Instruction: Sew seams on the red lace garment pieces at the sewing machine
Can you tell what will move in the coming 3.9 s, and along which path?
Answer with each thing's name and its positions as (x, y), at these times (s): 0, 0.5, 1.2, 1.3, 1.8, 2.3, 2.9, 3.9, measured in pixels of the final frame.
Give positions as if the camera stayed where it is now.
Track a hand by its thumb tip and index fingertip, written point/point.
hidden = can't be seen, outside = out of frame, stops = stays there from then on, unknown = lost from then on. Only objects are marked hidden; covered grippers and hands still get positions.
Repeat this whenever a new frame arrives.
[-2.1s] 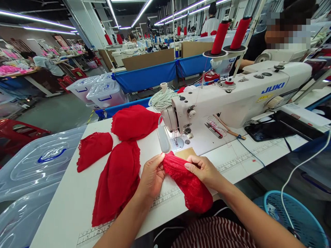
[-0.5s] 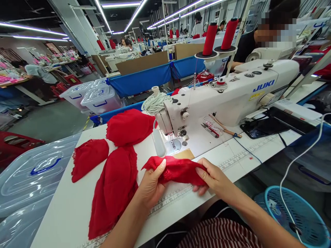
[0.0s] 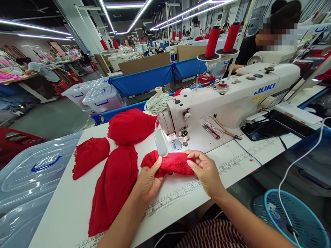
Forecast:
red lace garment piece: (170, 164) (167, 163) (196, 202) (205, 198) (177, 187) (180, 182) (177, 182) (176, 182)
left hand: (165, 156)/(163, 155) (160, 154)/(159, 154) (178, 190)/(181, 207) (179, 175)/(181, 191) (170, 163)/(169, 166) (170, 164)/(169, 168) (171, 164)/(170, 165) (170, 161)/(168, 163)
right hand: (188, 161)/(190, 159) (189, 160)/(189, 154) (199, 151)/(201, 146) (195, 157)/(195, 150) (191, 153)/(191, 151) (226, 131)/(224, 129) (236, 135)/(232, 131) (217, 130)/(217, 128)

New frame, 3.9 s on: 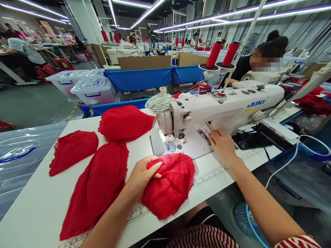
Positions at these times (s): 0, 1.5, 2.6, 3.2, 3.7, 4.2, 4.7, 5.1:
red lace garment piece: (169, 185) (166, 188) (165, 188) (165, 187) (166, 186) (168, 186) (165, 192) (165, 194)
red-handled thread snips: (205, 136) (172, 167) (171, 167) (171, 167) (169, 167) (189, 158) (188, 166) (176, 172)
left hand: (165, 162)/(162, 164) (167, 166)/(166, 165) (166, 166)/(165, 166) (166, 165)/(165, 165) (166, 166)/(165, 169) (168, 166)/(165, 169) (169, 167)/(170, 169) (168, 166)/(171, 166)
right hand: (211, 136)/(211, 134) (173, 171)/(173, 177) (173, 170)/(172, 176) (172, 171)/(172, 176) (171, 166)/(171, 179) (181, 160)/(185, 161) (181, 165)/(180, 167) (174, 175)/(172, 187)

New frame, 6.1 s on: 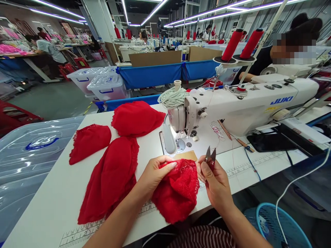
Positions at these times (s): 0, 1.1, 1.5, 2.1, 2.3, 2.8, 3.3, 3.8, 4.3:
red-handled thread snips: (209, 163) (192, 165) (230, 152) (202, 159) (213, 152) (245, 155) (186, 163) (177, 165) (188, 165)
left hand: (178, 164)/(177, 167) (180, 168)/(180, 169) (178, 166)/(179, 170) (181, 169)/(174, 169) (179, 167)/(176, 169) (184, 174)/(182, 163) (166, 155)/(171, 158) (168, 156)/(172, 159) (174, 167)/(173, 161)
right hand: (201, 164)/(197, 165) (184, 164)/(187, 172) (214, 149)/(215, 154) (192, 159)/(195, 165) (201, 155)/(201, 160) (235, 158)/(236, 165) (186, 167)/(183, 164) (178, 166)/(176, 168) (179, 166)/(182, 173)

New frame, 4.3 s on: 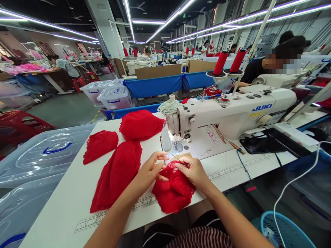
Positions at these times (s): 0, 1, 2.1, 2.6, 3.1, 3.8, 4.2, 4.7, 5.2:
red lace garment piece: (174, 187) (169, 188) (186, 182) (186, 181) (185, 181) (184, 180) (184, 179) (182, 180) (184, 177)
red-handled thread snips: (183, 163) (184, 205) (192, 164) (193, 159) (192, 164) (194, 162) (195, 161) (189, 163) (184, 162)
left hand: (169, 162)/(170, 159) (173, 162)/(171, 164) (182, 163)/(184, 161) (180, 163)/(182, 160) (180, 164)/(180, 160) (177, 160)/(178, 159) (176, 161)/(178, 159) (177, 162)/(184, 159) (174, 158)/(180, 158)
right hand: (175, 164)/(178, 170) (187, 202)/(177, 204) (187, 163)/(183, 162) (189, 157)/(187, 163) (187, 164)/(187, 161) (189, 161)/(188, 158) (191, 161)/(188, 158) (183, 161)/(183, 166) (185, 166)/(183, 158)

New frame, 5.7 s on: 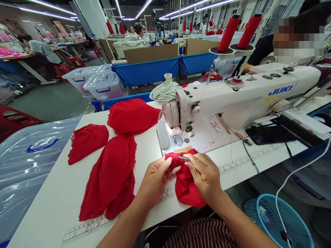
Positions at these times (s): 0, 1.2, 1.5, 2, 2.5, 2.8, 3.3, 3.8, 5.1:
red lace garment piece: (186, 179) (187, 177) (189, 175) (190, 176) (188, 178) (188, 205) (186, 197) (193, 201) (186, 199)
red-handled thread snips: (187, 160) (197, 161) (206, 149) (215, 146) (219, 146) stops
left hand: (174, 157)/(181, 159) (169, 155)/(173, 160) (167, 154)/(170, 160) (173, 156)/(178, 157) (178, 162)/(181, 160) (182, 169)/(182, 165) (175, 164)/(175, 168) (176, 163)/(174, 171) (181, 171)/(177, 171)
right hand: (189, 161)/(183, 156) (189, 155)/(188, 161) (205, 152)/(203, 147) (215, 149)/(210, 144) (195, 160)/(187, 160) (184, 164)/(174, 163) (187, 168)/(188, 167) (191, 177)/(184, 174) (184, 179)/(194, 176)

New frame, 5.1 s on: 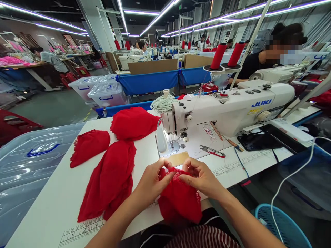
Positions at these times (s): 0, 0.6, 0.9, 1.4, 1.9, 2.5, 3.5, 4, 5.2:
red lace garment piece: (179, 196) (179, 198) (178, 197) (180, 181) (179, 180) (182, 176) (182, 177) (183, 178) (180, 175)
left hand: (176, 172)/(173, 173) (175, 175)/(173, 178) (174, 171)/(172, 175) (168, 152)/(169, 154) (169, 149)/(169, 152) (175, 164)/(175, 154) (176, 169)/(173, 155) (177, 165)/(173, 154) (160, 153)/(168, 139)
right hand: (178, 178)/(188, 177) (179, 176)/(185, 178) (180, 176)/(185, 177) (181, 154)/(176, 154) (181, 153)/(174, 153) (181, 154)/(174, 152) (181, 151)/(175, 151) stops

